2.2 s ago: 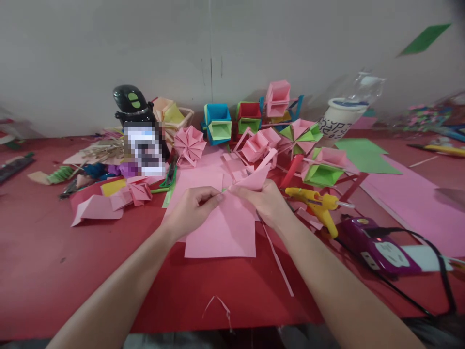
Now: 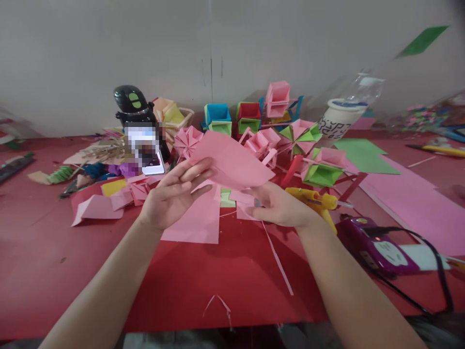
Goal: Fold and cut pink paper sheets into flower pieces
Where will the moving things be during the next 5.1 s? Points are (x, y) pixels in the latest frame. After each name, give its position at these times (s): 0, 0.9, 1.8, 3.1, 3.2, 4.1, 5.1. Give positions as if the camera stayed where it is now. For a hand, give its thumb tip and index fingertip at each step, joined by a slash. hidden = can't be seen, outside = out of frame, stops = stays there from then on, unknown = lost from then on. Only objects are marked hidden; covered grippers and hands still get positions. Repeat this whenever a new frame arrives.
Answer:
pink paper sheet: (231, 163) (229, 178) (229, 210) (227, 216) (228, 216) (235, 215) (234, 214)
left hand: (193, 185)/(198, 165) (215, 182)/(221, 190) (199, 186)/(200, 182) (217, 192)/(211, 175) (207, 183)/(211, 173) (216, 190)/(215, 184) (218, 188)/(215, 181)

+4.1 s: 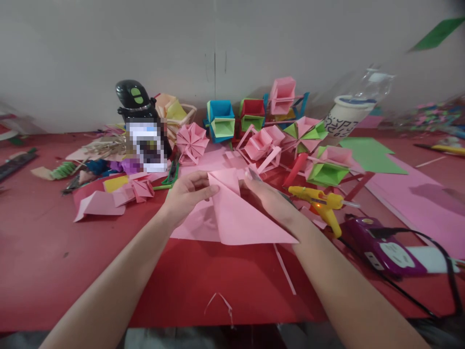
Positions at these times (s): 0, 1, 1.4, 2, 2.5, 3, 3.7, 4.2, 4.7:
pink paper sheet: (238, 213) (237, 212) (237, 214) (239, 214) (237, 215) (242, 182) (216, 198) (223, 189) (230, 193)
left hand: (219, 188)/(218, 181) (221, 185)/(218, 179) (221, 184)/(219, 179) (222, 186)/(220, 177) (214, 179)/(213, 177) (230, 196)/(232, 198) (213, 180)/(214, 175) (217, 184)/(208, 172) (212, 176)/(214, 173)
right hand: (242, 180)/(232, 194) (226, 198)/(243, 202) (227, 192)/(241, 203) (228, 191)/(248, 200) (227, 195)/(248, 205) (248, 170)/(254, 183) (228, 203)/(220, 206) (231, 184)/(234, 185) (234, 181)/(250, 198)

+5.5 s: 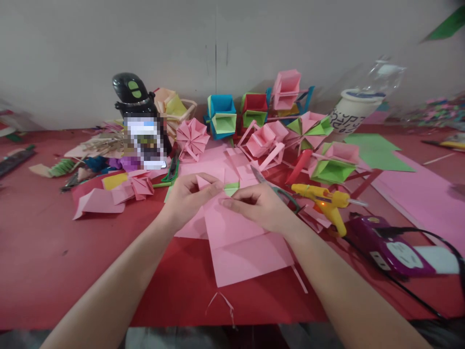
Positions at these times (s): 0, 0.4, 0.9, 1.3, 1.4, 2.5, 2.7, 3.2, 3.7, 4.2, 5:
pink paper sheet: (238, 236) (240, 236) (229, 201) (215, 177) (217, 177) (240, 196) (240, 196) (239, 193) (241, 194) (241, 194) (247, 182)
left hand: (224, 185)/(221, 188) (221, 188)/(218, 182) (226, 199)/(210, 206) (218, 186)/(216, 187) (218, 189)/(217, 188) (224, 200)/(211, 204) (226, 194)/(219, 198) (220, 184)/(220, 173) (221, 184)/(223, 176) (221, 184)/(223, 177) (222, 186)/(219, 180)
right hand: (221, 204)/(246, 216) (224, 197)/(236, 209) (240, 178)/(240, 185) (229, 207)/(223, 203) (229, 201)/(224, 203) (232, 203)/(240, 197) (229, 199)/(232, 199) (231, 192)/(230, 191) (231, 192)/(235, 194) (231, 195)/(231, 191) (245, 180)/(247, 177)

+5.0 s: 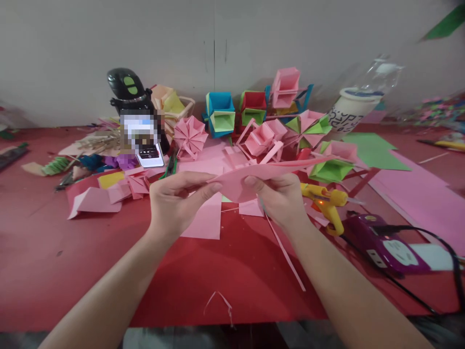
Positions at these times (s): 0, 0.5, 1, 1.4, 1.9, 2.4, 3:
pink paper sheet: (245, 180) (246, 181) (244, 181) (244, 181) (242, 185) (242, 187) (242, 191)
left hand: (220, 184)/(217, 179) (219, 190)/(216, 184) (219, 186)/(214, 183) (218, 182)/(211, 184) (216, 178)/(209, 184) stops
right hand: (243, 179)/(245, 176) (245, 179)/(242, 177) (244, 178)/(241, 181) (243, 176)/(242, 184) (242, 177)/(244, 190) (241, 178)/(251, 195) (238, 180)/(259, 200)

